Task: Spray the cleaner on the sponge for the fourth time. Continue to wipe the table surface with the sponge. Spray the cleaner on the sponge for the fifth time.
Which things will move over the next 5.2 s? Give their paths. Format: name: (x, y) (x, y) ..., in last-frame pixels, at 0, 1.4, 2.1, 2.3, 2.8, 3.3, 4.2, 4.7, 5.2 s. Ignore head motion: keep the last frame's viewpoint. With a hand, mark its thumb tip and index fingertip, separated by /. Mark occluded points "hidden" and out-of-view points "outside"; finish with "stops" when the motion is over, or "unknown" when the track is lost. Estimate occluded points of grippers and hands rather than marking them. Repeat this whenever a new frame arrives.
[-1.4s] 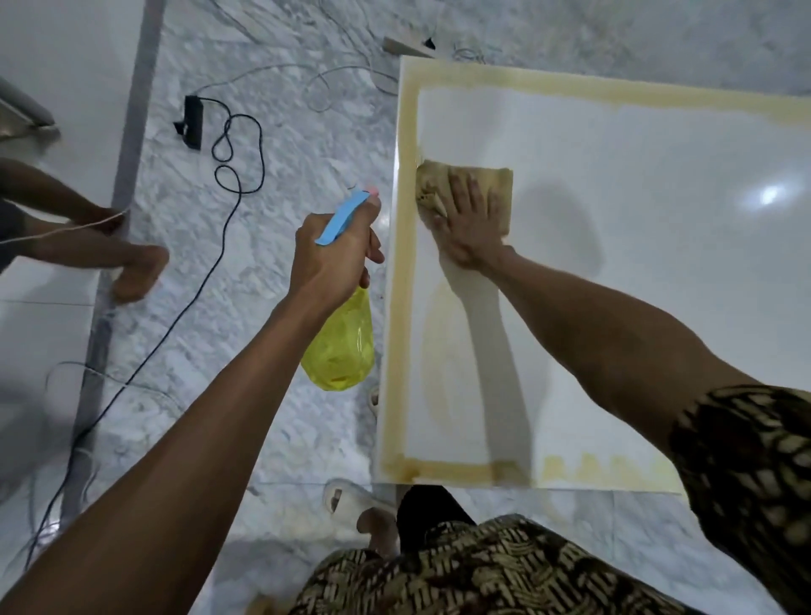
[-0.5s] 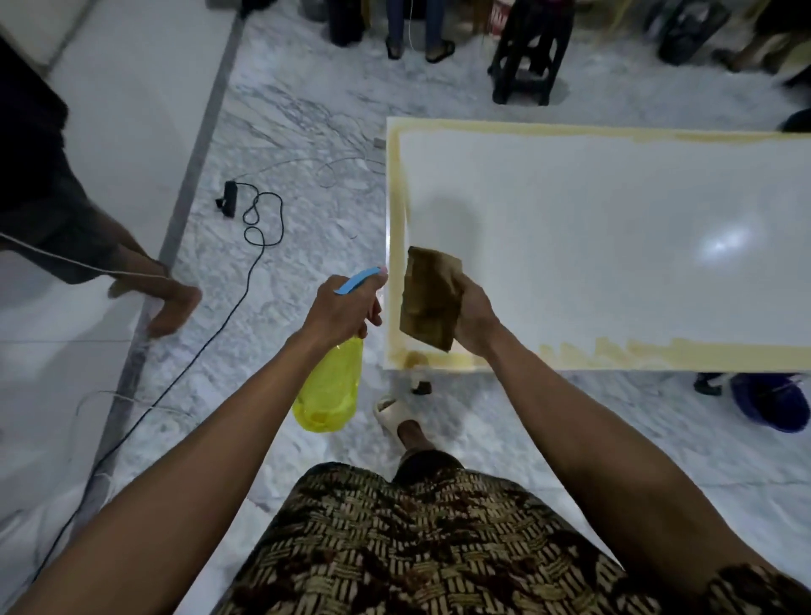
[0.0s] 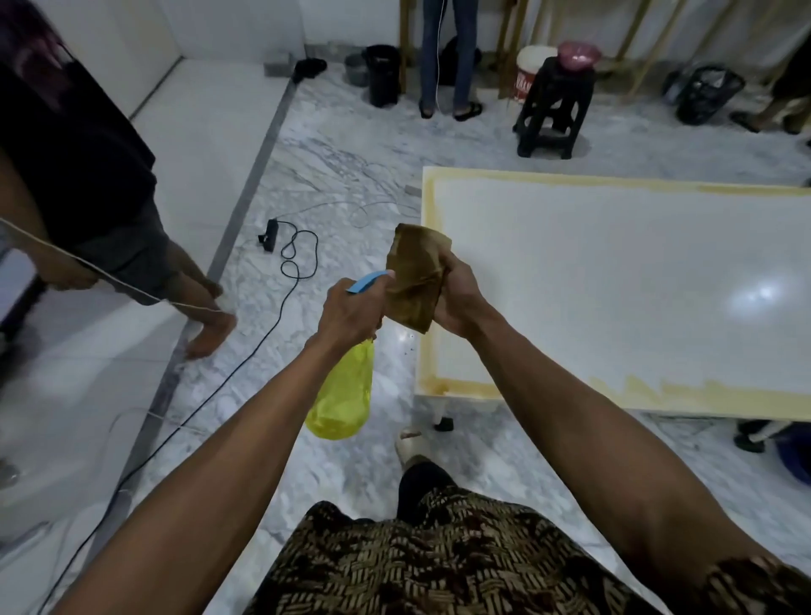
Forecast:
yellow spray bottle with blue trigger head: (347, 373) (363, 200) (360, 222) (358, 239) (332, 333) (321, 381) (340, 253) (355, 190) (331, 201)
tan folded sponge cloth: (416, 276) (444, 136) (434, 187) (434, 212) (432, 320) (410, 430) (409, 200) (428, 170) (434, 169)
left hand: (390, 272)/(383, 313) (393, 149)/(387, 177) (392, 179)/(389, 195) (392, 190)/(388, 212) (380, 267)/(372, 300) (382, 312)/(367, 348) (387, 189)/(375, 220) (390, 139)/(383, 166) (361, 161)/(356, 179)
right hand: (437, 247)/(405, 258) (435, 136)/(439, 140) (419, 195)/(422, 185) (417, 222)/(422, 212) (412, 335)/(419, 317) (412, 433)/(415, 422) (431, 184)/(404, 195) (435, 146)/(426, 167) (420, 164)/(426, 167)

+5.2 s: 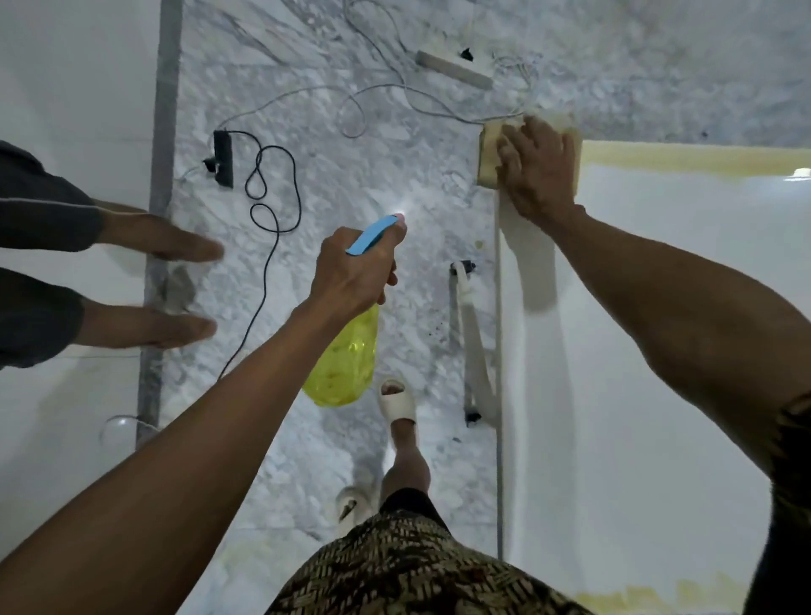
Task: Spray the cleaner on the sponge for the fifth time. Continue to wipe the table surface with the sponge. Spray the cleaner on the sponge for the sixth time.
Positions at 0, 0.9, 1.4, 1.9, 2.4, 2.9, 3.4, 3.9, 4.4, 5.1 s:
yellow spray bottle with blue trigger head: (350, 334) (375, 378) (379, 522) outside outside outside outside outside outside outside
tan folded sponge cloth: (527, 156) (523, 217) (528, 361) (536, 536) (529, 608) outside outside outside (667, 607) outside
left hand: (401, 218)/(394, 268) (432, 268)/(420, 318) (445, 424)/(426, 462) outside outside outside outside outside outside outside
right hand: (505, 153)/(506, 139) (490, 214)/(513, 171) (492, 356)/(515, 313) (490, 529)/(512, 487) (492, 612)/(501, 571) outside outside (749, 598)/(659, 581) (709, 588)/(627, 589) outside

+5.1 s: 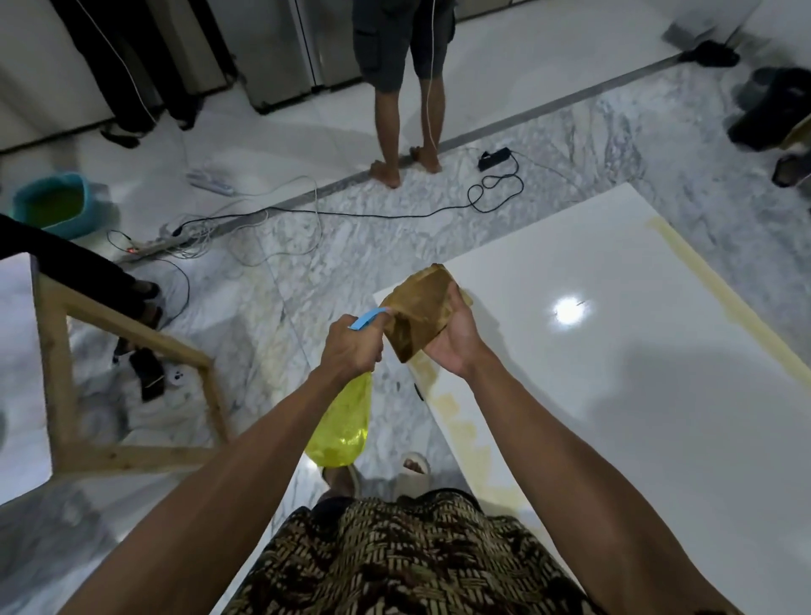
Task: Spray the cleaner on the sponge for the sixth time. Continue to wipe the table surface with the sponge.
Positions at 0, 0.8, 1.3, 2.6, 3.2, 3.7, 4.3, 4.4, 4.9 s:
yellow spray bottle with blue trigger head: (346, 401) (306, 416) (311, 460) outside outside outside outside outside outside
tan folded sponge cloth: (419, 311) (389, 292) (406, 330) outside outside outside outside outside outside
left hand: (389, 307)/(380, 344) (325, 322)/(331, 358) (338, 361)/(343, 400) outside outside outside outside outside outside
right hand: (451, 280)/(410, 293) (372, 323)/(380, 307) (385, 361)/(392, 332) outside outside outside outside outside outside

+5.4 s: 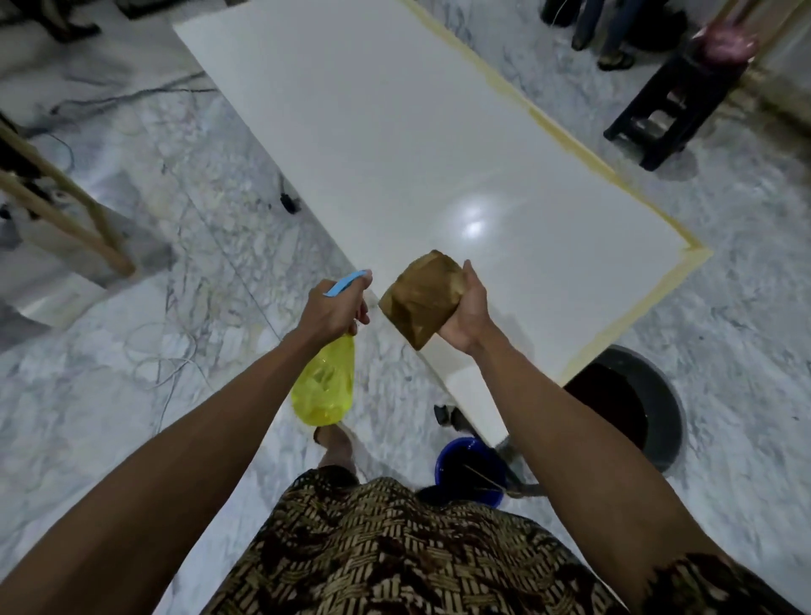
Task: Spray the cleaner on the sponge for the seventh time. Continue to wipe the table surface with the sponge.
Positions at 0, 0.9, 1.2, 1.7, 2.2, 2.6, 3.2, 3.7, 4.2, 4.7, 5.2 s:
yellow spray bottle with blue trigger head: (328, 361) (145, 120) (130, 49) (126, 69) (132, 87) (139, 101) (168, 185) (230, 264) (302, 395) (383, 496) (448, 533)
tan folded sponge cloth: (423, 298) (198, 70) (186, 27) (181, 23) (192, 36) (209, 57) (271, 135) (331, 213) (409, 311) (474, 391) (548, 482)
left hand: (369, 273)/(366, 313) (165, 55)/(166, 75) outside/(144, 16) (125, 19)/(136, 46) (132, 40)/(142, 65) (136, 45)/(149, 74) (181, 120)/(188, 150) (246, 190)/(254, 224) (328, 313)/(331, 349) (420, 407)/(418, 446) (493, 425)/(488, 473)
right hand: (465, 260)/(425, 272) (212, 33)/(193, 59) outside/(184, 20) (153, 33)/(171, 32) (173, 37)/(183, 17) (191, 59)/(200, 38) (248, 137)/(264, 117) (310, 218)/(323, 191) (382, 317)/(399, 284) (449, 404)/(457, 365) (538, 461)/(549, 448)

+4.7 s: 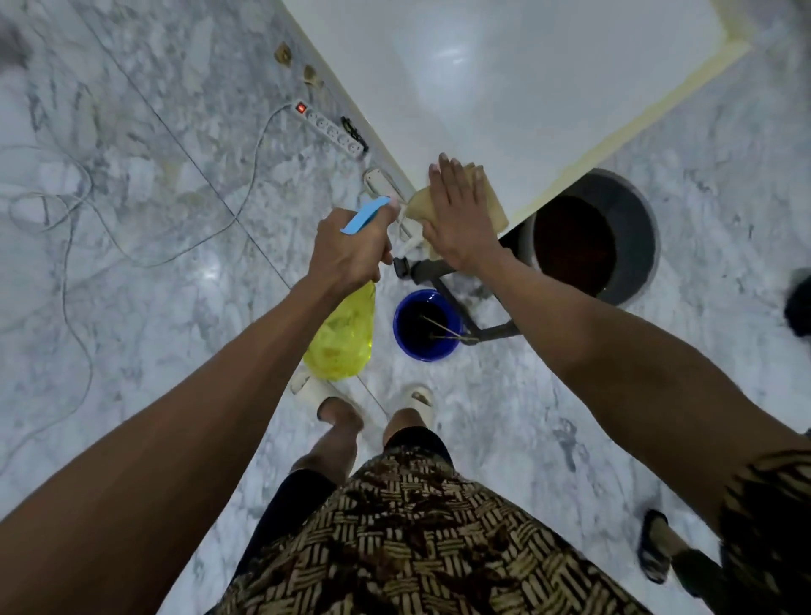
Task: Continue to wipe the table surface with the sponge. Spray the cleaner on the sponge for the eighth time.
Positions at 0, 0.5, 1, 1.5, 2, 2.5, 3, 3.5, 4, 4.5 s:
yellow spray bottle with blue trigger head: (346, 308) (431, 333) (639, 221) (630, 99) (680, 90) (747, 112) (699, 73) (617, 70) (559, 74) (476, 110)
tan folded sponge cloth: (456, 207) (531, 305) (715, 223) (735, 117) (770, 96) (806, 87) (726, 40) (725, 41) (659, 89) (581, 149)
left hand: (395, 199)/(391, 251) (501, 199)/(486, 265) (802, 85)/(724, 166) (793, 25)/(712, 83) outside/(755, 70) outside/(801, 81) (791, 4)/(755, 48) (701, 7)/(677, 45) (669, 16)/(625, 61) (593, 65)/(548, 109)
right hand: (426, 222)/(439, 173) (527, 280)/(535, 273) (799, 212)/(736, 184) outside/(741, 78) outside/(768, 68) outside/(803, 60) (701, 35)/(721, 17) (699, 34)/(708, 22) (627, 81)/(649, 65) (543, 140)/(569, 117)

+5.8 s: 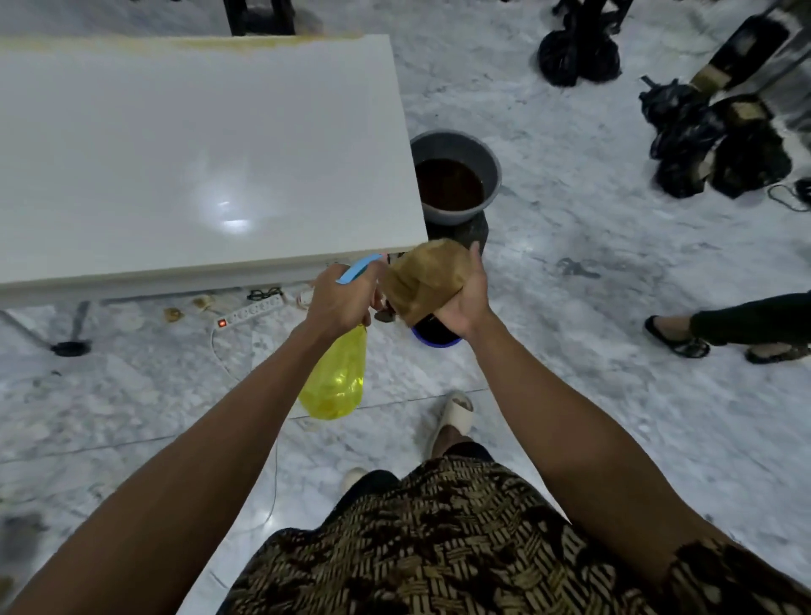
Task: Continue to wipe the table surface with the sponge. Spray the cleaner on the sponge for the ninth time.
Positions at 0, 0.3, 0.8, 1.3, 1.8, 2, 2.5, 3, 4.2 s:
yellow spray bottle with blue trigger head: (338, 353) (391, 274) (442, 176) (440, 97) (409, 55) (399, 42) (404, 57) (429, 98) (457, 272)
tan folded sponge cloth: (424, 279) (462, 219) (480, 133) (473, 87) (397, 17) (386, 41) (391, 57) (405, 89) (408, 241)
left hand: (383, 254)/(377, 302) (430, 186)/(424, 233) (468, 96)/(461, 143) (456, 32)/(455, 66) (410, 1)/(416, 28) outside/(410, 15) outside/(398, 31) (434, 30)/(415, 77) (437, 201)/(449, 233)
right hand: (473, 244)/(430, 254) (504, 187)/(464, 201) (510, 94)/(474, 115) (488, 48)/(471, 75) (390, 17)/(387, 22) (371, 50)/(368, 44) (372, 77)/(372, 61) (392, 110)/(388, 91) (402, 263)/(396, 256)

